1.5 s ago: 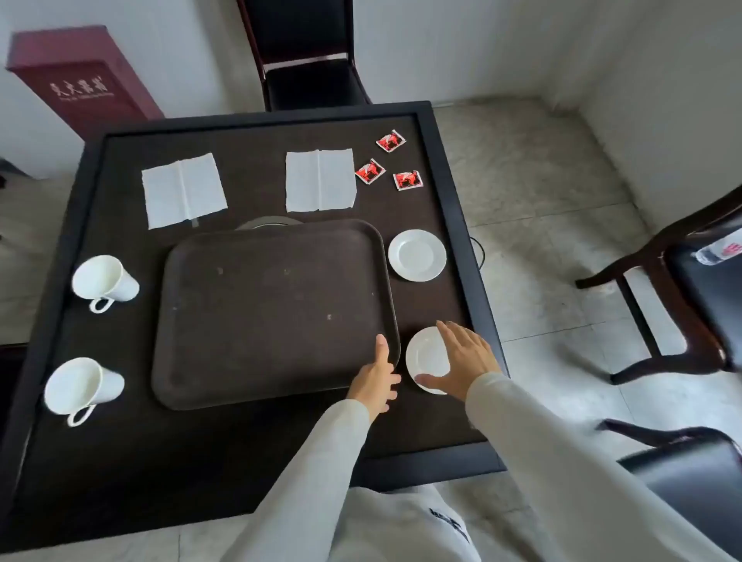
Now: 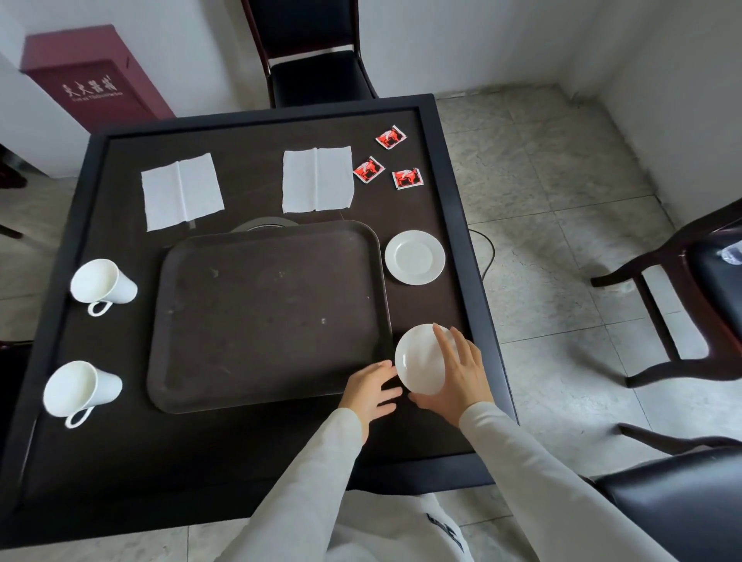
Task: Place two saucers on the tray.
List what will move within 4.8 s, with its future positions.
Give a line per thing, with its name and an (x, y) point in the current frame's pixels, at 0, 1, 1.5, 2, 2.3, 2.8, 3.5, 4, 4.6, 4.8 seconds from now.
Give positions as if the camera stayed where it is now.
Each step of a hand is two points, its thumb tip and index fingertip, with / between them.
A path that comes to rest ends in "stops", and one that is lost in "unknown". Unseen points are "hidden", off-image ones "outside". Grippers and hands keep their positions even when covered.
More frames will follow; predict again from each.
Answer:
white saucer: (424, 358) (265, 315) (221, 294) (214, 284) (214, 284) (217, 285) stops
left hand: (392, 368)/(389, 362) (221, 326)/(223, 326) (180, 308)/(186, 306) (177, 297)/(180, 295) (179, 297)/(180, 295) (177, 296)/(187, 301) (234, 300)/(247, 307) (320, 292)/(328, 300) (374, 278)/(376, 291) (378, 274)/(379, 285)
right hand: (410, 396)/(436, 327) (254, 353)/(265, 281) (216, 329)/(220, 260) (209, 317)/(213, 252) (208, 316)/(213, 251) (215, 320)/(214, 251) (266, 313)/(279, 243) (347, 306)/(367, 236) (399, 296)/(412, 227) (402, 292)/(413, 225)

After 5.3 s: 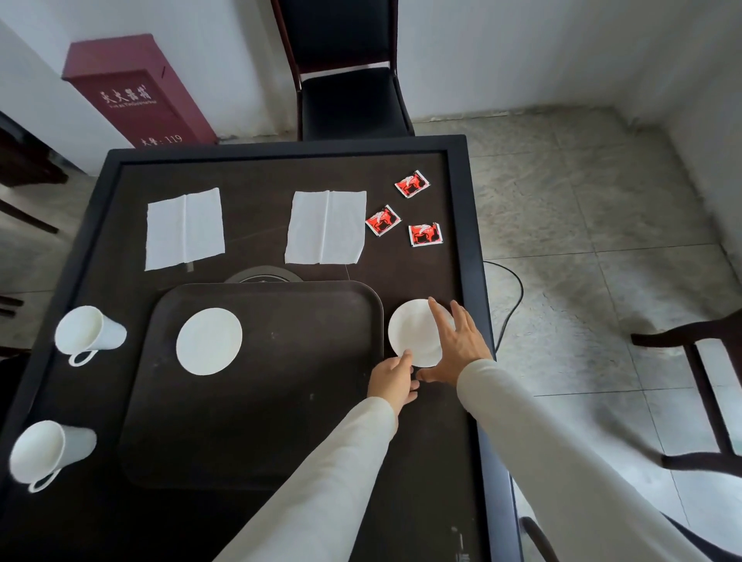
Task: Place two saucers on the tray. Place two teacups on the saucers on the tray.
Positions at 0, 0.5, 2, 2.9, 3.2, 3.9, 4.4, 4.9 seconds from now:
white saucer: (420, 333) (419, 333) (330, 341) (320, 342) (320, 343) stops
left hand: (406, 350)/(411, 357) (408, 348)/(389, 347) (310, 358)/(311, 356) (297, 359)/(302, 356) (298, 361)/(299, 357) (287, 396)/(278, 386) (234, 447)/(230, 422) (132, 452)/(131, 415)
right hand: (414, 374)/(431, 296) (405, 365)/(423, 292) (322, 381)/(330, 301) (311, 379)/(322, 306) (310, 379)/(325, 307) (336, 394)/(347, 326) (279, 431)/(296, 366) (192, 445)/(215, 382)

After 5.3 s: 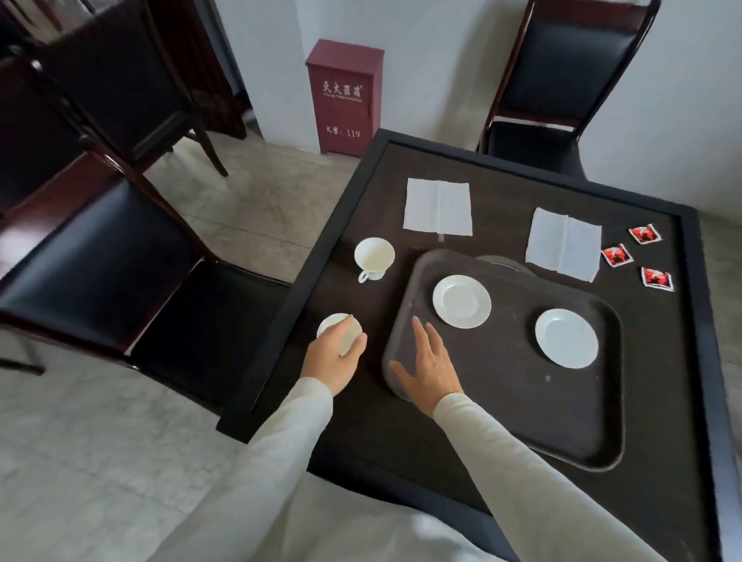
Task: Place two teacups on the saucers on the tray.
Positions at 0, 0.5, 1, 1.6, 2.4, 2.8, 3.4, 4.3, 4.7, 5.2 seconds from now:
white teacup: (339, 333) (339, 333) (338, 335) (338, 337) (421, 310) (448, 300) (467, 292) (465, 290) stops
left hand: (360, 335)/(354, 319) (322, 321)/(312, 309) (327, 328)/(325, 326) (323, 329)/(324, 332) (404, 300)/(407, 302) (437, 287)/(435, 288) (457, 280)/(451, 280) (454, 279)/(448, 279) (450, 279)/(441, 277) (409, 266)/(410, 266)
right hand: (394, 362)/(416, 317) (332, 345)/(369, 326) (324, 353)/(352, 328) (324, 361)/(359, 324) (401, 326)/(437, 298) (429, 310)/(467, 289) (450, 304)/(484, 286) (447, 302)/(482, 282) (447, 306)/(484, 279) (455, 286)/(497, 266)

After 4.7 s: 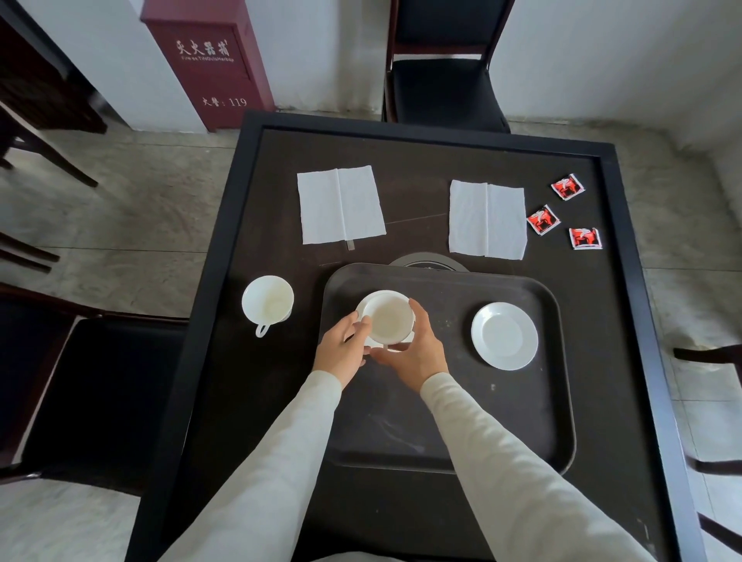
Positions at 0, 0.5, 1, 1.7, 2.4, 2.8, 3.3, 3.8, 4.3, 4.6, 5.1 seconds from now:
white teacup: (268, 300) (268, 300) (268, 300) (266, 300) (265, 304) (256, 303) (267, 311) (342, 346) (458, 348) (520, 344) (546, 332)
left hand: (365, 317)/(357, 308) (308, 323)/(312, 316) (229, 297)/(236, 293) (237, 291)/(239, 286) (239, 295)/(245, 295) (227, 300)/(228, 295) (227, 309)/(230, 305) (303, 347)/(314, 347) (431, 352)/(434, 338) (498, 344)/(507, 340) (526, 368)/(531, 327)
right hand: (370, 349)/(407, 300) (371, 329)/(417, 287) (282, 324)/(327, 275) (249, 332)/(287, 288) (248, 335)/(282, 290) (242, 332)/(273, 283) (251, 345)/(288, 285) (322, 376)/(369, 316) (431, 378)/(474, 321) (490, 370)/(529, 317) (526, 360)/(556, 312)

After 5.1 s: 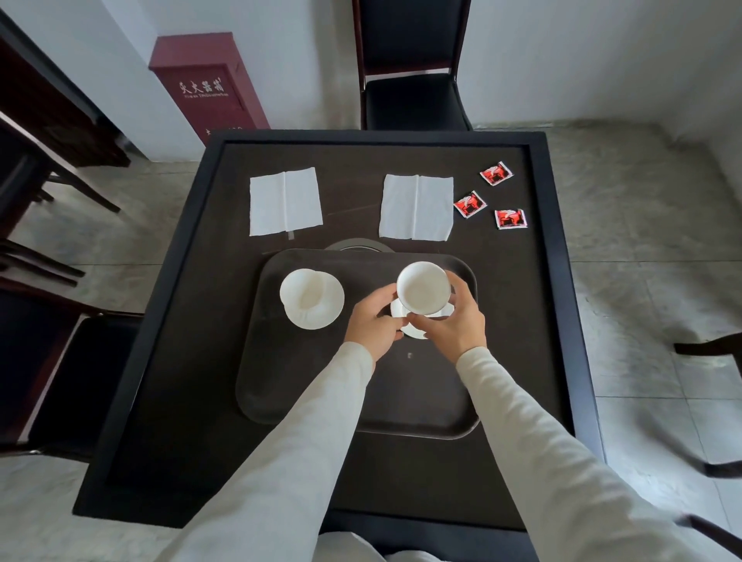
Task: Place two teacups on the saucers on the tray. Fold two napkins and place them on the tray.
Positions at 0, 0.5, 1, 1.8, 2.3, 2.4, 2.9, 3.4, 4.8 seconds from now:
left hand: (402, 320)/(408, 284) (412, 322)/(414, 287) (412, 320)/(414, 288) (407, 314)/(409, 290) (413, 314)/(406, 292) (411, 310)/(403, 289) (312, 231)/(314, 214) (280, 200)/(282, 188) (252, 207)/(255, 197)
right hand: (409, 316)/(441, 273) (414, 317)/(444, 280) (414, 318)/(444, 283) (411, 317)/(441, 283) (408, 318)/(443, 284) (408, 318)/(449, 283) (385, 234)/(417, 214) (316, 217)/(331, 208) (282, 195)/(294, 191)

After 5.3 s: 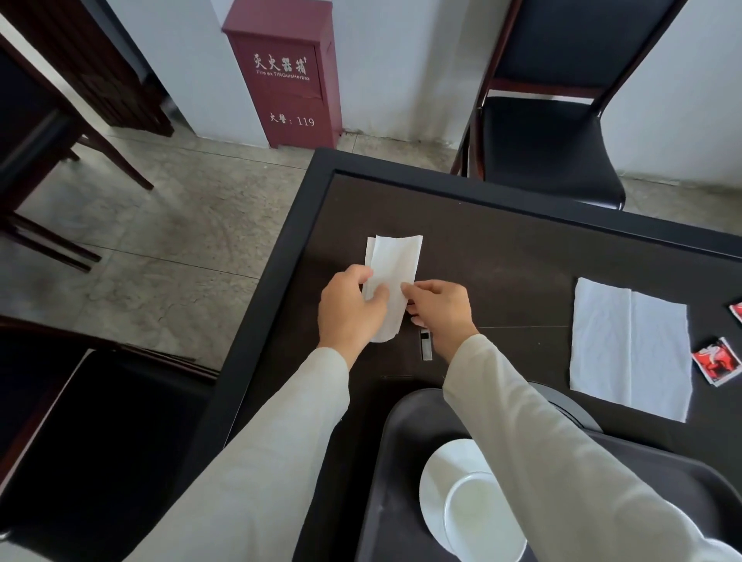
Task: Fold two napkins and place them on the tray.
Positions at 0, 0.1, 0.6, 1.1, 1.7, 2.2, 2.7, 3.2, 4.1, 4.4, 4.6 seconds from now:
white paper napkin: (392, 285) (394, 275) (490, 255) outside outside outside outside outside outside stops
left hand: (381, 283)/(372, 271) (405, 290)/(394, 272) (463, 285)/(466, 274) outside unknown
right hand: (406, 284)/(406, 288) (405, 281)/(407, 286) (472, 269)/(468, 274) outside outside outside outside outside outside outside outside

